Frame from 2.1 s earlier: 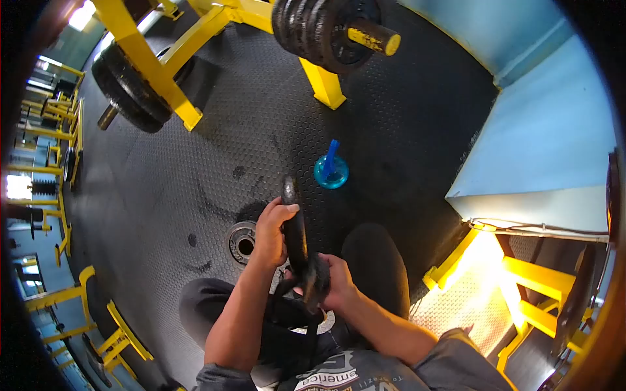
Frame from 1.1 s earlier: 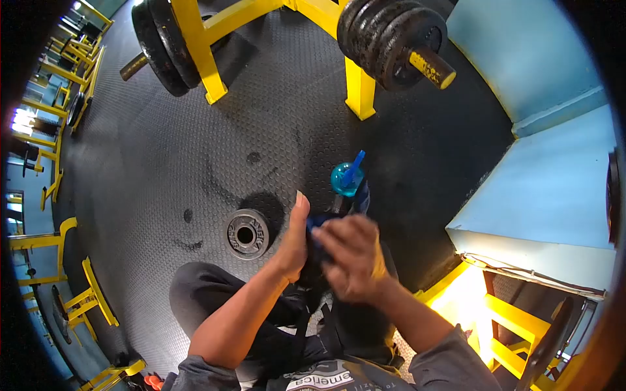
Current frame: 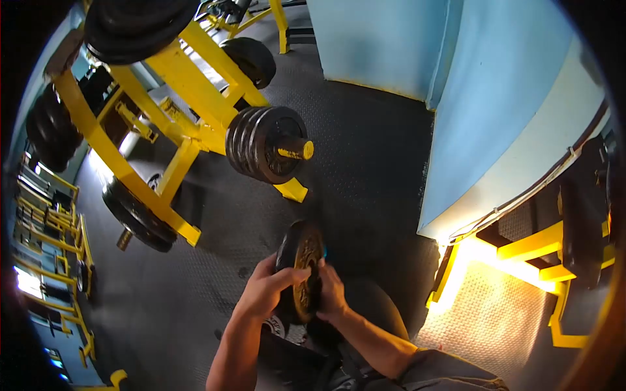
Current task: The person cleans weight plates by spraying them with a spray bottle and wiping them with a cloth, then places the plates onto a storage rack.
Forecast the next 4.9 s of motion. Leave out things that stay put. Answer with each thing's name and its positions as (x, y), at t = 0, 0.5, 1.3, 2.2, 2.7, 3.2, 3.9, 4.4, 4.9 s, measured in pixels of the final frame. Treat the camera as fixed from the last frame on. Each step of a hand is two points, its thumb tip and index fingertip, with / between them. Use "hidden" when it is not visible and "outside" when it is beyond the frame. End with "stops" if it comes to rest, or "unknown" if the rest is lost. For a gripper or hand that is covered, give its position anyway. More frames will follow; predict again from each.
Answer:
small black weight plate: (302, 271) (317, 150) (293, 150) (288, 153) stops
small black weight plate: (273, 327) (273, 327) (273, 327) (273, 327) (269, 327) (271, 355) (278, 324) (295, 343) (282, 351)
blue and gray cloth: hidden (304, 303) (304, 303) (290, 312) (290, 323) (297, 354) (308, 300) (303, 303) (303, 303)
blue spray bottle: (310, 250) (310, 250) (310, 250) (310, 250) (310, 250) (310, 250) (310, 250) (295, 274) (332, 359)
left hand: (302, 271)/(304, 259) (314, 129)/(304, 104) (283, 129)/(280, 104) (275, 348)/(248, 339) (264, 332)/(253, 336) (259, 358)/(251, 360) (267, 329)/(275, 322) (277, 357)/(284, 343) (262, 368)/(270, 350)
right hand: (313, 270)/(311, 260) (341, 150)/(332, 158) (309, 157)/(302, 160) (307, 332)/(300, 307) (301, 330)/(306, 324) (313, 356)/(310, 347) (312, 292)/(324, 269) (279, 280)/(271, 263) (330, 366)/(317, 354)

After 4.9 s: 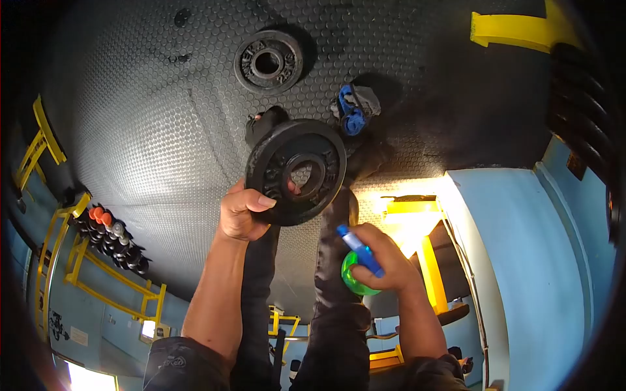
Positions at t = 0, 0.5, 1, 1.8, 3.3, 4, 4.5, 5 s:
small black weight plate: (298, 173) (309, 173) (294, 160) hidden hidden hidden hidden hidden
blue spray bottle: (362, 266) (419, 105) (421, 107) (421, 107) (421, 107) (421, 107) (421, 107) hidden
left hand: (262, 205)/(286, 165) (263, 196)/(295, 162) (246, 175)/(283, 152) unknown
right hand: (353, 272)/(344, 234) (419, 99)/(456, 103) (339, 131)/(367, 110) unknown

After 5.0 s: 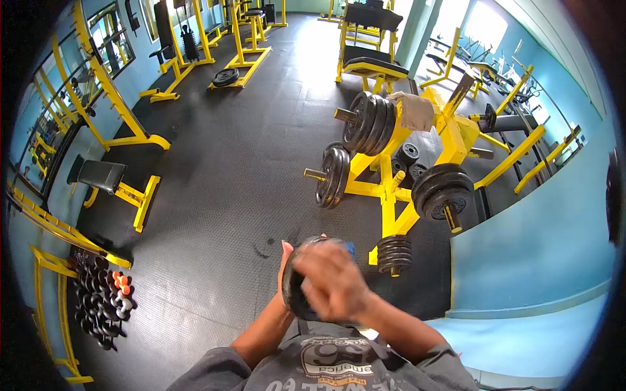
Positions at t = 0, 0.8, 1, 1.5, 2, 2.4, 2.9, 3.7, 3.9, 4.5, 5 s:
small black weight plate: (305, 279) (310, 267) (313, 263) (309, 273) (303, 287) (316, 279) (308, 298) (296, 255) (293, 254) (303, 260) (308, 292)
blue and gray cloth: (340, 250) (330, 292) (315, 287) (304, 277) (328, 282) (267, 259) (297, 263) (323, 277) (310, 273) (286, 268) (351, 272)
left hand: (277, 243)/(323, 237) (264, 237)/(321, 230) (269, 236)/(323, 231) (270, 243)/(321, 241) (272, 253)/(305, 255) (292, 259)/(314, 257) (293, 266)/(311, 260) (257, 236)/(288, 231) (254, 236)/(285, 229) (282, 256)/(304, 249) (267, 265)/(311, 259)
right hand: (309, 283)/(299, 262) (332, 303)/(332, 289) (311, 304)/(308, 287) (301, 292)/(296, 280) (326, 269)/(321, 260) (279, 323)/(269, 313) (294, 268)/(297, 260) (313, 297)/(312, 284) (301, 291)/(288, 281) (285, 291)/(276, 277) (333, 257)/(341, 257)

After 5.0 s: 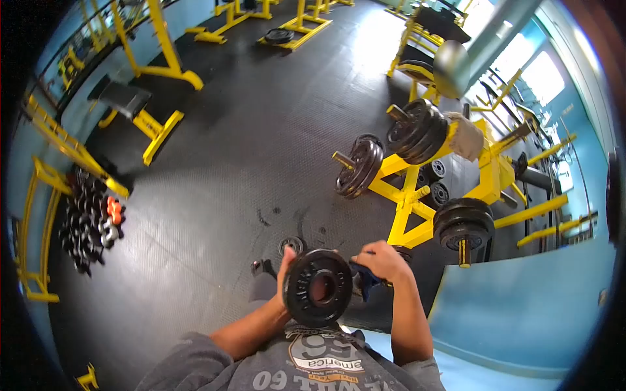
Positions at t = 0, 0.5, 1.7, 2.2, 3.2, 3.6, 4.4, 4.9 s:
small black weight plate: (319, 287) (235, 197) (431, 97) (515, 116) (507, 145) (495, 153) (492, 155) (496, 149)
blue and gray cloth: (365, 279) (266, 240) (415, 121) (500, 131) (500, 167) (490, 173) (483, 167) (475, 164)
left hand: (284, 247)/(332, 254) (204, 161)/(250, 160) (438, 81)/(446, 87) (520, 99)/(526, 104) (509, 132)/(510, 136) (499, 141)/(496, 144) (494, 142)/(492, 143) (491, 137)/(490, 130)
right hand: (353, 259)/(359, 260) (252, 222)/(256, 204) (431, 114)/(446, 121) (518, 125)/(527, 135) (513, 156)/(512, 163) (502, 160)/(503, 170) (491, 150)/(490, 159) (487, 152)/(486, 160)

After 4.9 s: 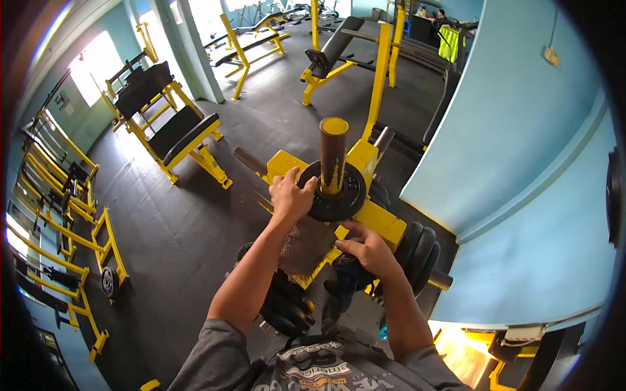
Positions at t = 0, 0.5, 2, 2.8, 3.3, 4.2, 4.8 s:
small black weight plate: hidden hidden (346, 363) (347, 372) (347, 383) (360, 353) (360, 351)
blue and gray cloth: (352, 275) (343, 337) outside outside (355, 386) (359, 347) (359, 347)
left hand: (306, 181)/(291, 172) (333, 355)/(336, 327) (345, 364)/(349, 352) (343, 376)/(342, 371) (347, 378)/(349, 380) (355, 344)/(360, 350) (357, 344)/(360, 347)
right hand: (341, 242)/(345, 229) (366, 325)/(355, 322) outside/(338, 390) outside/(344, 390) (353, 390)/(361, 385) (380, 342)/(395, 336) (378, 340)/(383, 332)

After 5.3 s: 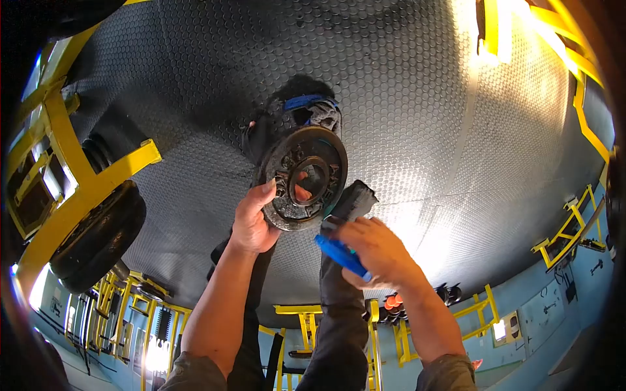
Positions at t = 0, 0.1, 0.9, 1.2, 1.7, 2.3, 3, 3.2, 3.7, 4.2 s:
small black weight plate: (305, 178) (307, 182) (292, 173) (278, 163) (270, 166) (291, 171) (289, 166) (296, 167) (275, 168) (289, 162)
blue and gray cloth: (312, 111) (312, 111) (312, 111) (312, 111) (320, 157) (324, 173) (298, 173) (278, 173) (286, 161) (331, 190)
blue spray bottle: (344, 249) (367, 233) (374, 79) stops
left hand: (266, 180)/(298, 178) (269, 185)/(301, 183) (249, 172)/(285, 169) (234, 169)/(272, 158) (242, 182)/(264, 163) (273, 182)/(288, 173) (269, 157)/(292, 161) (260, 167)/(285, 166) (266, 155)/(281, 156) (251, 169)/(281, 162)
right hand: (350, 267)/(337, 237) (366, 248)/(361, 215) (359, 80)/(402, 63) (336, 139)/(358, 112) (329, 170)/(332, 143) (329, 177)/(337, 170) (297, 184)/(289, 159) (281, 213)/(271, 188) (296, 165)/(292, 145) (347, 187)/(322, 176)

